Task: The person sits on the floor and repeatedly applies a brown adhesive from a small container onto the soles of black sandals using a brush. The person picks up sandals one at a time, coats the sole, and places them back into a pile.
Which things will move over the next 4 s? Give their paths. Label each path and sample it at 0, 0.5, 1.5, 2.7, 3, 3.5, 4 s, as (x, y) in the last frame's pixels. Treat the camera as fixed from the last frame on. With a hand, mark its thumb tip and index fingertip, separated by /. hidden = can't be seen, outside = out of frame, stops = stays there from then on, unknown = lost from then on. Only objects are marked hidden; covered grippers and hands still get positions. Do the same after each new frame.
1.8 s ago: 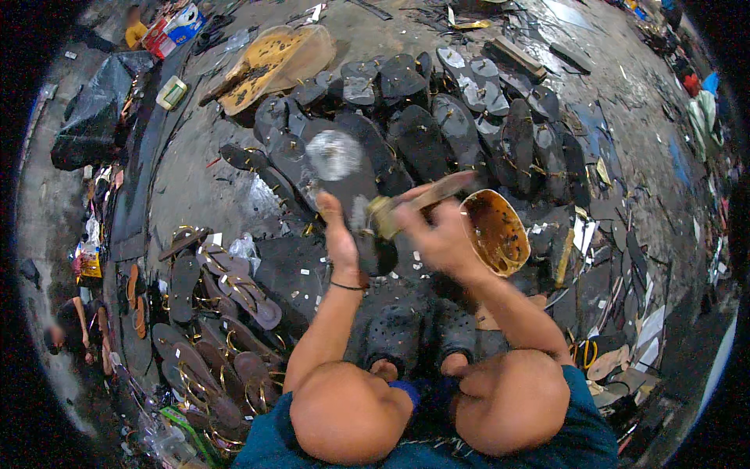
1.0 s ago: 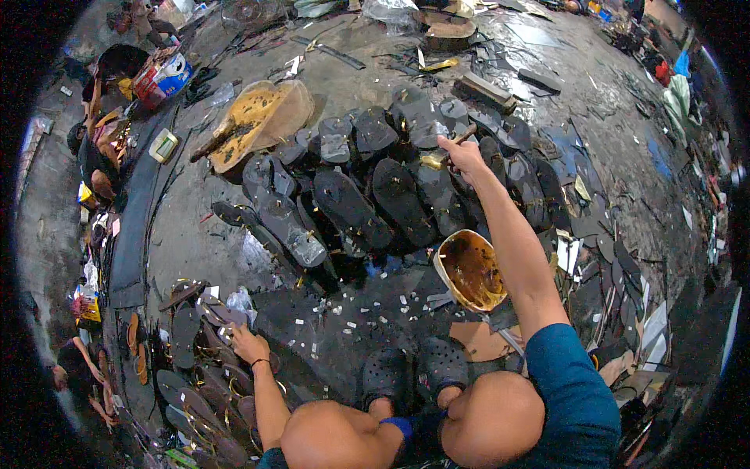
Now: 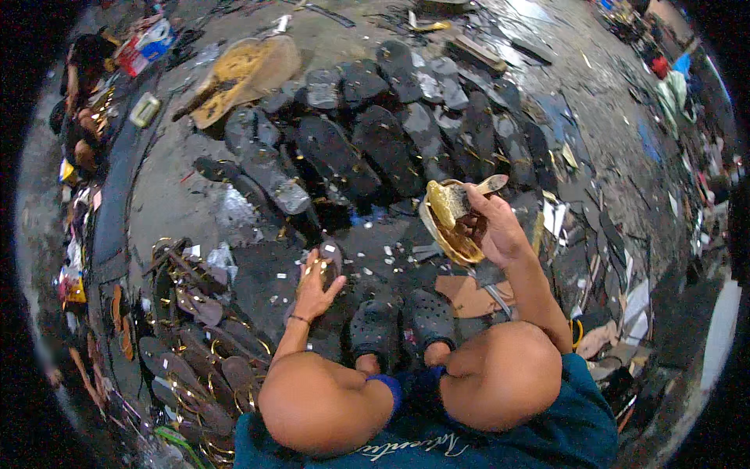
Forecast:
wooden-handled glue brush: (466, 195) (389, 195) (390, 206) (424, 188) (404, 196) (425, 222) (472, 205)
black-soled sandal with gold straps: (321, 272) (346, 234) (312, 246) (299, 181) (301, 196) (214, 152) (217, 149)
left hand: (343, 280)/(324, 254) (317, 223)/(346, 209) (288, 262)/(326, 248) (287, 199)/(307, 187) (291, 197)/(319, 187) (202, 176)/(218, 171) (193, 269)/(192, 273)
right hand: (472, 190)/(460, 190) (371, 218)/(375, 203) (382, 209)/(378, 206) (406, 191)/(410, 189) (390, 203)/(389, 194) (414, 224)/(415, 217) (471, 209)/(477, 201)

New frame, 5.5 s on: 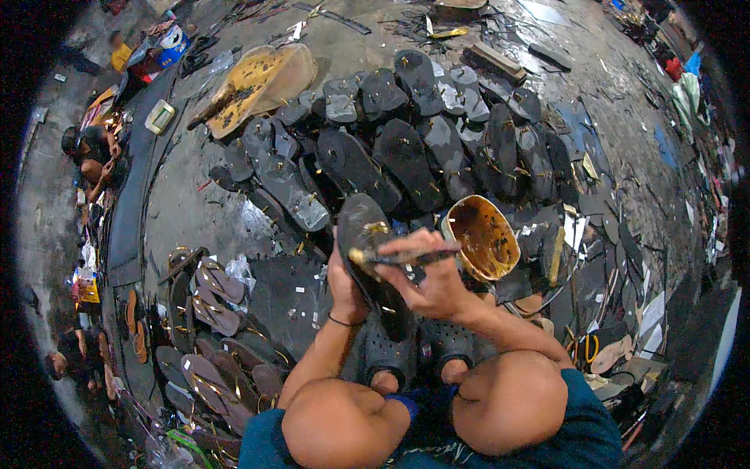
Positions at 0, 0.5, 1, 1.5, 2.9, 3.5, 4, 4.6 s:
wooden-handled glue brush: (404, 256) (427, 225) (438, 217) (415, 215) (491, 240) (516, 218) (484, 209) (416, 246)
black-soled sandal with gold straps: (373, 264) (371, 256) (367, 320) (348, 210) (321, 172) stops
black-soled sandal with gold straps: (220, 280) (220, 280) (220, 280) (220, 280) (218, 280) (366, 302) (384, 269) (375, 262)
left hand: (332, 231)/(365, 221) (344, 234)/(359, 223) (332, 285)/(379, 279) (321, 216)/(356, 216) (227, 264)/(219, 270) (380, 335)/(365, 306) (354, 244)/(377, 234) (342, 238)/(366, 231)
right hand: (389, 259)/(394, 248) (411, 227)/(409, 217) (443, 211)/(426, 212) (395, 227)/(399, 219) (479, 242)/(477, 235) (499, 221)/(510, 217) (474, 209)/(469, 203) (395, 258)/(399, 247)

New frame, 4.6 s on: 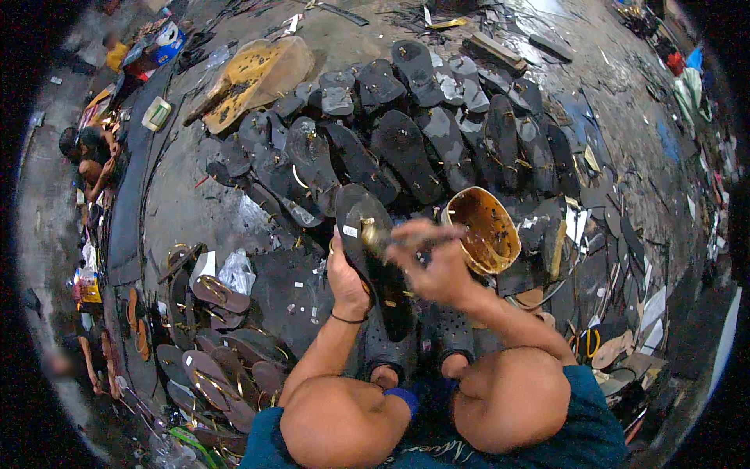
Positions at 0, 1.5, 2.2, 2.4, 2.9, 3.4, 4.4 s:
wooden-handled glue brush: (412, 238) (404, 224) (389, 244) (438, 218) (517, 204) (527, 267) (418, 240)
black-soled sandal with gold straps: (370, 256) (322, 209) (329, 215) (261, 159) (258, 133) stops
black-soled sandal with gold straps: (220, 294) (220, 294) (220, 294) (220, 294) (222, 277) (365, 286) (388, 261)
left hand: (336, 230)/(361, 222) (298, 215)/(344, 207) (316, 224)/(344, 217) (245, 161)/(271, 143) (244, 256)/(229, 264) (402, 300)/(395, 276) (352, 234)/(368, 227)
right hand: (390, 251)/(395, 239) (388, 238)/(392, 228) (375, 250)/(376, 235) (422, 226)/(423, 214) (507, 209)/(514, 202) (521, 270)/(532, 263) (399, 242)/(404, 229)

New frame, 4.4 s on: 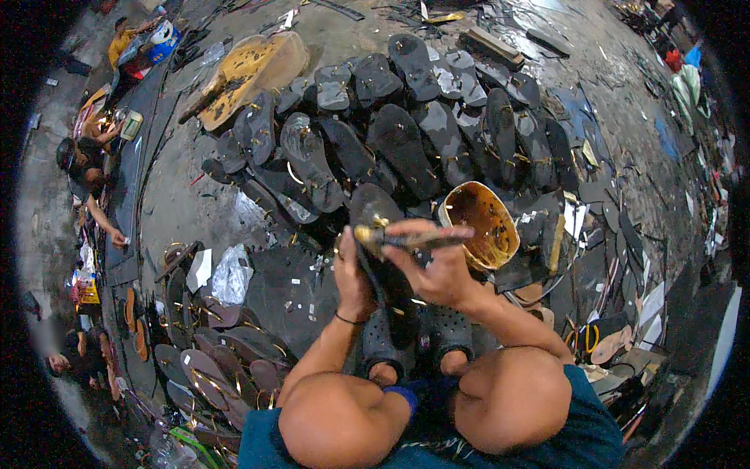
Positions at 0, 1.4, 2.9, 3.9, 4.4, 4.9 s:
wooden-handled glue brush: (412, 238) (388, 227) (520, 215) (466, 240) (399, 215) (420, 201)
black-soled sandal with gold straps: (383, 260) (331, 200) (459, 124) stops
black-soled sandal with gold straps: hidden hidden (200, 324) (352, 278) (366, 260) (368, 247)
left hand: (347, 233)/(362, 226) (310, 208)/(360, 206) (199, 318)/(190, 306) (375, 263)/(353, 242) (334, 237)/(355, 225) (334, 236)/(350, 224)
right hand: (394, 241)/(398, 227) (370, 240)/(371, 226) (508, 212)/(505, 214) (466, 241)/(458, 237) (383, 231)/(387, 216) (394, 211)/(398, 200)

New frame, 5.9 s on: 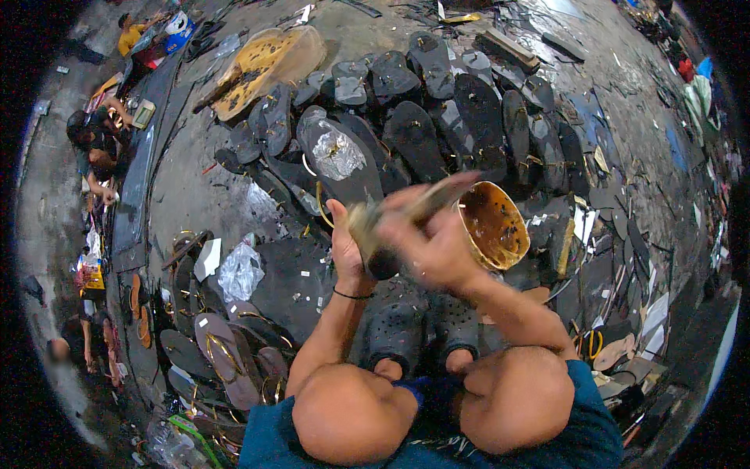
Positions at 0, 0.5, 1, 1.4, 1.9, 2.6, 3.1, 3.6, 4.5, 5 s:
wooden-handled glue brush: (412, 209) (372, 244) (422, 234) (586, 164) (574, 197) (528, 221) (427, 206) (463, 181) (432, 198) (421, 210)
black-soled sandal with gold straps: (350, 190) (350, 180) (359, 161) (580, 112) (579, 157) stops
black-soled sandal with gold straps: (225, 359) (225, 359) (225, 359) (225, 359) (233, 373) (395, 276) (381, 243) (375, 249) (349, 201) (349, 201)
left hand: (336, 198)/(387, 207) (315, 205)/(325, 200) (342, 193)/(365, 183) (248, 355)/(208, 330) (237, 379)/(195, 369) (399, 276)/(397, 253) (350, 225)/(379, 214) (341, 225)/(372, 218) (311, 198)/(358, 192) (304, 201)/(352, 193)
right hand: (394, 213)/(395, 203) (353, 269)/(356, 254) (410, 242)/(404, 238) (577, 160)/(574, 163) (570, 192)/(567, 194) (533, 216)/(520, 218) (411, 222)/(416, 205) (424, 191)/(428, 184) (414, 205)/(417, 199) (407, 218)/(411, 211)

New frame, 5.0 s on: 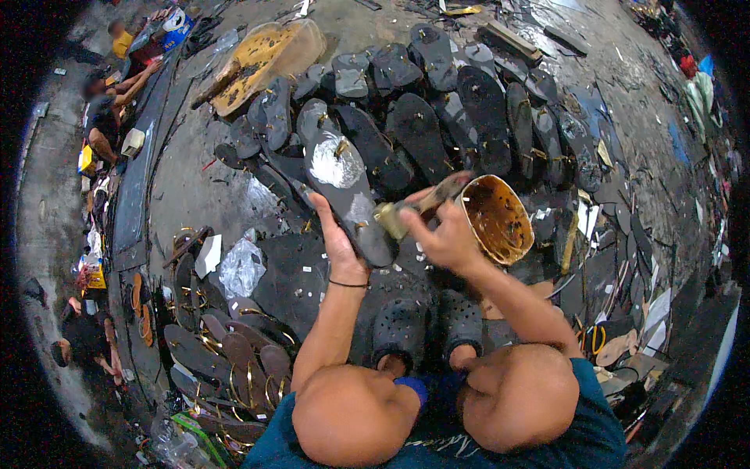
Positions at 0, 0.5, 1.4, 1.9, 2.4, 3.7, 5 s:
wooden-handled glue brush: (422, 204) (426, 259) (527, 103) (503, 200) (526, 263) (427, 215) (425, 208)
black-soled sandal with gold straps: (348, 196) (367, 178) (500, 72) (518, 75) stops
black-soled sandal with gold straps: hidden hidden (176, 362) (195, 326) (373, 273) (399, 257) (351, 192)
left hand: (301, 197)/(351, 188) (325, 194)/(371, 181) (189, 355)/(164, 365) (201, 333)/(193, 336) (375, 296)/(359, 270) (372, 227)/(386, 217) (308, 195)/(356, 185)
right hand: (408, 212)/(412, 205) (409, 271)/(409, 269) (517, 94)/(517, 108) (498, 201)/(507, 196) (519, 269)/(526, 262) (414, 218)/(416, 212) (408, 218)/(412, 212)

